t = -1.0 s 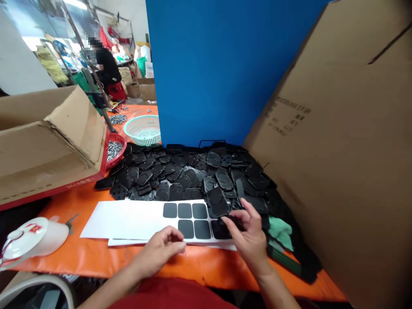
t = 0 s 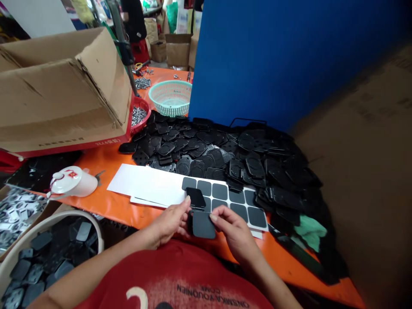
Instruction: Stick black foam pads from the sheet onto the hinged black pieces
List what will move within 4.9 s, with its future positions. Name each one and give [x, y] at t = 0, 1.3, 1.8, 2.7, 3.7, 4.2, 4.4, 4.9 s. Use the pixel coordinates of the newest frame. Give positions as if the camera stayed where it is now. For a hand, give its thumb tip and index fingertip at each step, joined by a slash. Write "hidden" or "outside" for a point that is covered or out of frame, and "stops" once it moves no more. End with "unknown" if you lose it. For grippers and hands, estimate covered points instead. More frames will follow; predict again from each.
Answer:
left hand: [190, 195]/[194, 214] [191, 195]/[198, 215] [192, 198]/[194, 215] [193, 198]/[196, 216] [192, 198]/[196, 215] [193, 199]/[196, 215] [197, 216]/[197, 216] [200, 218]/[198, 216]

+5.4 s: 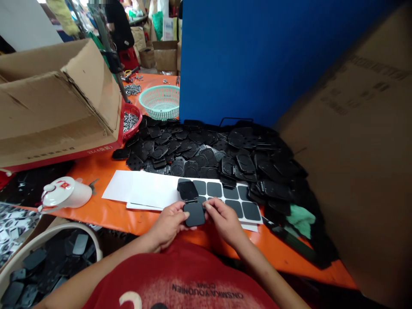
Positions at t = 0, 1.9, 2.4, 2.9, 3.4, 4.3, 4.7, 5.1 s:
white backing sheet with black foam pads: [162, 191] [162, 191] [162, 191] [162, 191] [162, 191] [162, 191] [160, 194] [159, 199]
hinged black plastic piece: hidden [244, 163] [206, 201] [212, 216] [198, 222] [206, 202] [233, 194] [231, 191]
black foam pad: hidden hidden hidden hidden hidden hidden [214, 190] [200, 201]
left hand: [195, 212]/[193, 209] [124, 217]/[119, 217] [206, 188]/[201, 192] [206, 211]/[202, 212] [206, 228]/[208, 223] [207, 213]/[203, 216] [168, 210]/[177, 195] [162, 208]/[175, 204]
right hand: [206, 203]/[205, 210] [257, 163]/[252, 159] [214, 197]/[210, 189] [206, 222]/[212, 200] [184, 250]/[186, 200] [206, 203]/[202, 204] [236, 186]/[241, 199] [201, 222]/[206, 201]

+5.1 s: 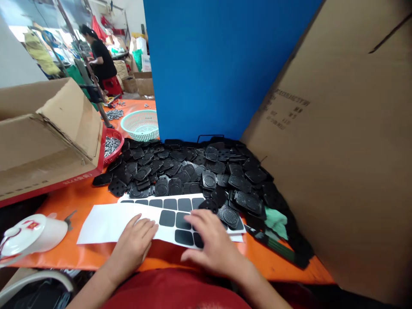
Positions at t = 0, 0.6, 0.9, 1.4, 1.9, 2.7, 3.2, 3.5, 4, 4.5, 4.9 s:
white backing sheet with black foam pads: [142, 225] [136, 219] [151, 219] [157, 221] [159, 218] [156, 214] [146, 212] stops
hinged black plastic piece: [212, 203] [212, 203] [212, 203] [212, 203] [212, 203] [212, 203] [211, 204] [211, 196] [183, 226] stops
black foam pad: [183, 221] [174, 226] [168, 229] [171, 228] [174, 227] [232, 185] [226, 196] [252, 223] [190, 241] stops
left hand: [147, 234]/[160, 227] [157, 228]/[158, 222] [158, 223]/[159, 212] [163, 232]/[167, 220] [158, 222]/[161, 213] [161, 224]/[160, 239] [208, 207]/[204, 199] [210, 197]/[205, 200] [172, 222]/[182, 229] [170, 222]/[182, 232] [170, 223]/[183, 233]
right hand: [186, 243]/[189, 219] [173, 245]/[158, 235] [175, 231]/[164, 221] [173, 232]/[162, 233] [179, 232]/[169, 236] [215, 208]/[230, 186] [226, 216]/[225, 205] [246, 226]/[245, 224] [195, 228]/[197, 230] [192, 228]/[195, 230] [191, 229]/[194, 231]

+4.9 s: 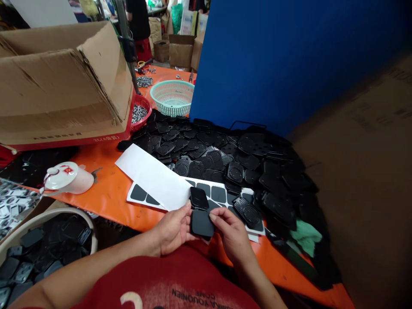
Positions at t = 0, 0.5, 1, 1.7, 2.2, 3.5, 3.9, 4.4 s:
right hand: [211, 213]/[212, 216] [211, 215]/[212, 218] [211, 215]/[212, 217] [210, 215]/[211, 217] [206, 220]/[207, 223] [212, 220]/[213, 222] stops

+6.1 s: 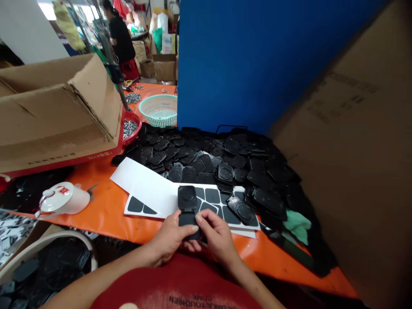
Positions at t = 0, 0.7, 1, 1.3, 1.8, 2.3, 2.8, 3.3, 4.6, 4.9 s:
white backing sheet with black foam pads: [161, 194] [161, 194] [161, 194] [166, 204] [166, 201] [174, 193] stops
hinged black plastic piece: [241, 209] [241, 209] [241, 209] [241, 209] [241, 209] [236, 208] [233, 209] hidden [200, 210] [199, 213]
green and black utility knife: [293, 251] [293, 251] [293, 251] [293, 251] [293, 251] [293, 251] [293, 251] [293, 251] [293, 251] [284, 244]

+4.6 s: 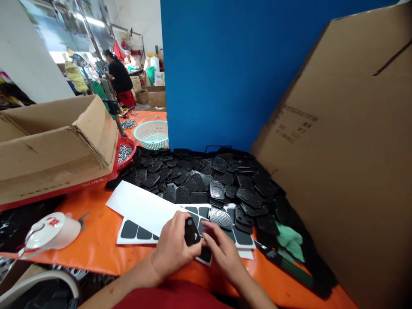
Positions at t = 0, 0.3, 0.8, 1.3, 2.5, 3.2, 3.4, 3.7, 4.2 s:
hinged black plastic piece: [192, 232] [192, 234] [196, 240] [210, 263] [217, 264] [196, 254] [196, 253] [197, 239] [198, 224]
green and black utility knife: [291, 270] [280, 262] [291, 275] [233, 275] [292, 276] [299, 280] stops
left hand: [197, 238]/[193, 222] [198, 239]/[193, 224] [199, 231]/[201, 229] [199, 246]/[203, 231] [211, 254]/[220, 241] [199, 235]/[198, 249] [200, 237]/[193, 250] [196, 234]/[195, 244] [197, 225]/[200, 229]
right hand: [205, 232]/[201, 225] [254, 244]/[251, 237] [280, 271]/[280, 259] [225, 274]/[216, 255] [259, 259]/[258, 243] [210, 243]/[198, 236] [209, 242]/[199, 235] [219, 227]/[218, 210] [226, 224]/[224, 216]

